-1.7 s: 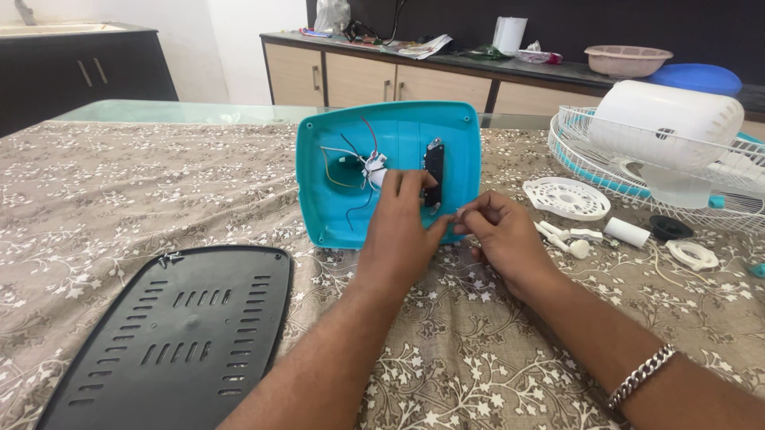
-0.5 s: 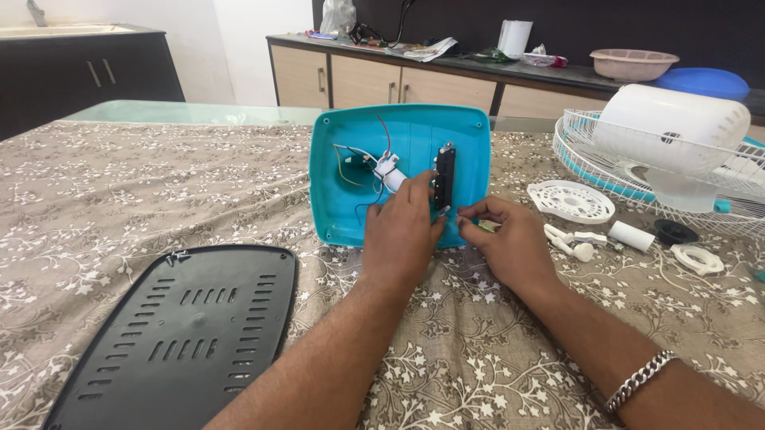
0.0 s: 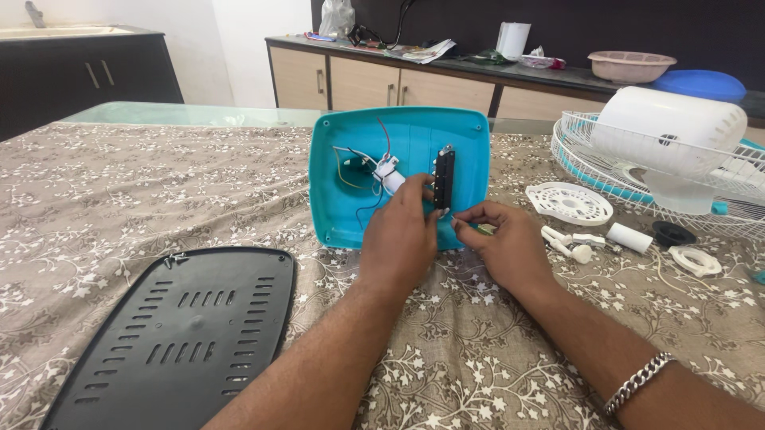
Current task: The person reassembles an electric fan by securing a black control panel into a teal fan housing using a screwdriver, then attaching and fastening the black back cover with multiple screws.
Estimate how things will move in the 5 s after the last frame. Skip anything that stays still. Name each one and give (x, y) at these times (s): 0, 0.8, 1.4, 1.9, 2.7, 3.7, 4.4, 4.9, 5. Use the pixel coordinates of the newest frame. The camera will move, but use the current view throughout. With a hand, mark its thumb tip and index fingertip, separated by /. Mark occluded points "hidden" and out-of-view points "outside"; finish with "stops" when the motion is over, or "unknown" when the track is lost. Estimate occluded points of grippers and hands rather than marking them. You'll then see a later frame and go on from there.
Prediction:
green screwdriver: (485, 229) (485, 229) (485, 229) (485, 229) (485, 229) (512, 211) (504, 195) (488, 202) (489, 210)
left hand: (438, 213)/(428, 180) (432, 228)/(428, 185) (434, 228)/(430, 195) (438, 228)/(440, 214) (441, 225)/(441, 214) (448, 224)/(437, 212) (446, 222)/(438, 214) stops
right hand: (457, 227)/(460, 220) (448, 229)/(452, 226) (445, 223)/(449, 224) (443, 219)/(447, 225) (492, 209)/(500, 205) (517, 176)/(505, 187) (476, 201)/(468, 190) (462, 210)/(460, 200) (461, 216)/(461, 204)

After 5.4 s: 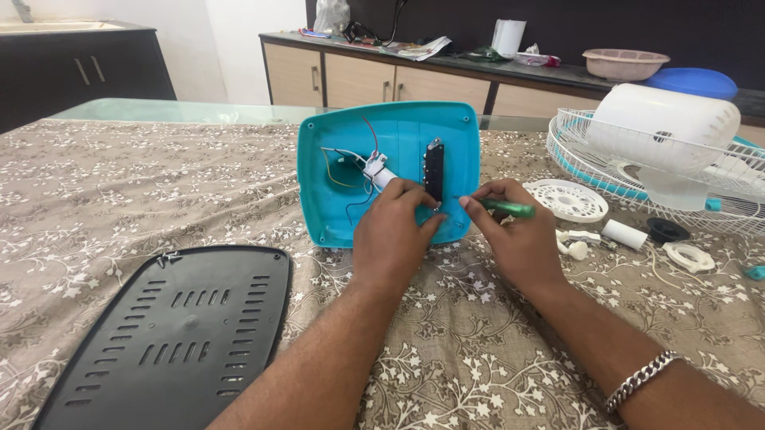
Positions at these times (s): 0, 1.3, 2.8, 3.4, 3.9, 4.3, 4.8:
green screwdriver: (497, 205) (476, 209) (461, 215) (457, 212) (465, 214) stops
left hand: (441, 223)/(430, 207) (437, 220)/(432, 203) (434, 207)/(425, 186) (309, 161)/(315, 180) stops
right hand: (466, 204)/(478, 199) (458, 222)/(457, 208) (453, 228)/(438, 204) (447, 230)/(435, 215) (453, 233)/(435, 218) (445, 234)/(429, 220) (447, 238)/(434, 222)

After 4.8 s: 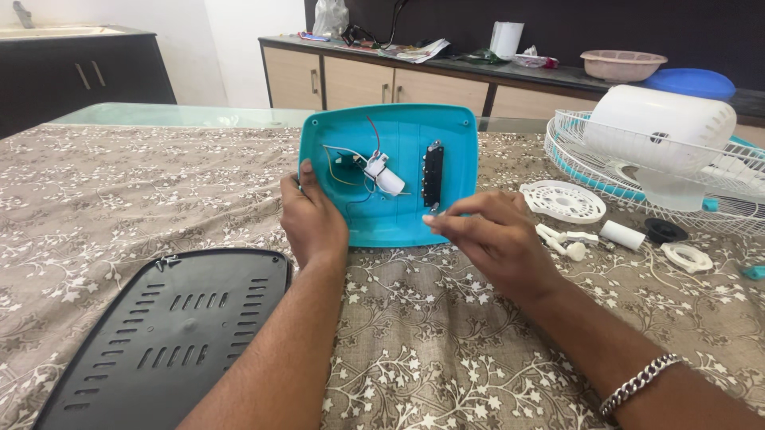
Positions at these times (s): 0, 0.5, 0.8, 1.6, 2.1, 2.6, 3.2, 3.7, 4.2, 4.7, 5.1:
green screwdriver: (460, 215) (463, 212) (455, 210) hidden hidden (461, 210) (477, 215) (473, 228) stops
right hand: (444, 238)/(431, 222) (440, 236)/(431, 211) (449, 229)/(434, 219) (441, 229)/(428, 204) (461, 224)/(442, 208) (453, 225)/(451, 208) (461, 220)/(474, 217) (465, 231)/(463, 225) (459, 234)/(461, 228) (457, 235)/(461, 230) (464, 234)/(467, 229)

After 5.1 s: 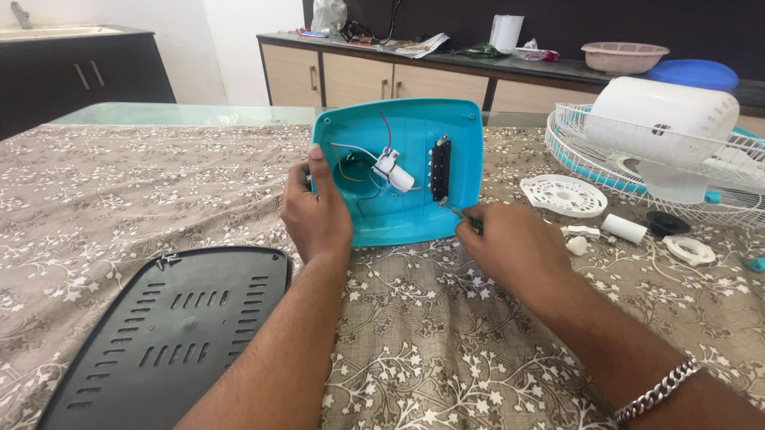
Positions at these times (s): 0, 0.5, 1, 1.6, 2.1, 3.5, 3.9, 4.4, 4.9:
green screwdriver: (472, 221) (461, 217) (462, 219) (459, 215) (473, 221) (519, 270) stops
left hand: (317, 149)/(324, 171) (319, 152)/(323, 174) (321, 150)/(326, 171) (320, 150)/(329, 171) (304, 151)/(312, 164) (229, 209)/(204, 200) (177, 268)/(159, 251) (179, 267)/(166, 252) (175, 264)/(171, 254)
right hand: (465, 229)/(468, 224) (460, 228)/(463, 228) (463, 226)/(467, 236) (460, 209)/(450, 213) (468, 211)/(465, 225) (396, 248)/(399, 244) (388, 248)/(390, 247) (355, 247)/(358, 249) (308, 258)/(316, 258)

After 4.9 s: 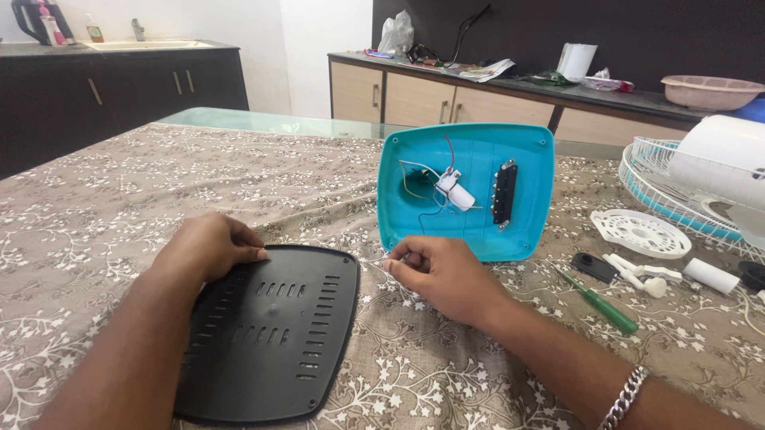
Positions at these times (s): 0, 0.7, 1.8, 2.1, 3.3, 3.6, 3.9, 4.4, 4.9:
black vented back cover: (268, 315) (268, 315) (268, 315) (268, 315) (268, 315) (268, 315) (268, 315) (273, 319) (290, 298)
bunch of silver screws: hidden hidden (382, 264) (393, 269) (391, 270) (398, 275) hidden hidden hidden
left hand: (263, 259)/(258, 249) (273, 258)/(262, 266) (367, 253)/(372, 245) (261, 258)/(260, 240) (296, 276)/(283, 235) (393, 237)/(363, 204) (340, 229)/(315, 211) (329, 258)/(315, 249) (351, 208)/(340, 213)
right hand: (389, 267)/(394, 268) (360, 248)/(354, 258) (395, 246)/(369, 253) (399, 251)/(374, 249) (404, 243)/(370, 251) (408, 251)/(380, 256) (456, 247)/(467, 270) (579, 273)/(594, 284) (576, 260)/(591, 261)

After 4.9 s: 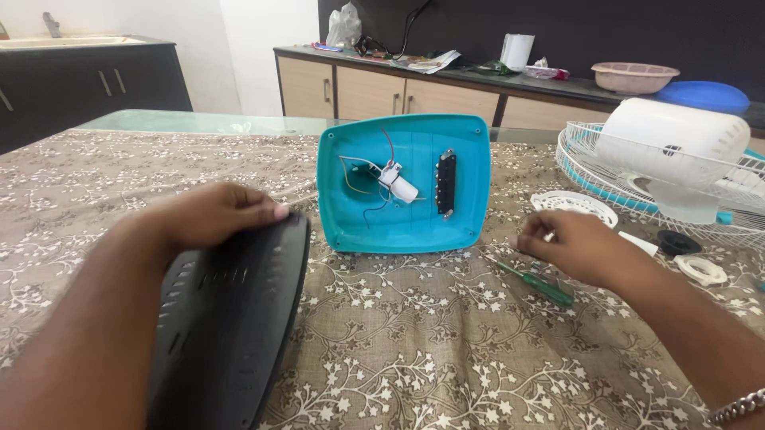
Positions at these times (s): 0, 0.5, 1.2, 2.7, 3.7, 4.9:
black vented back cover: (221, 311) (411, 187) (418, 198) (411, 190) stops
left hand: (285, 210)/(276, 216) (297, 112)/(314, 101) (335, 194)/(334, 165) (337, 166)/(321, 159) (324, 163)/(317, 152) (321, 153)/(322, 140)
right hand: (511, 245)/(526, 244) (456, 213)/(426, 226) (493, 172)/(505, 133) (477, 167)/(496, 138) (483, 165)/(487, 144) (482, 163)/(490, 147)

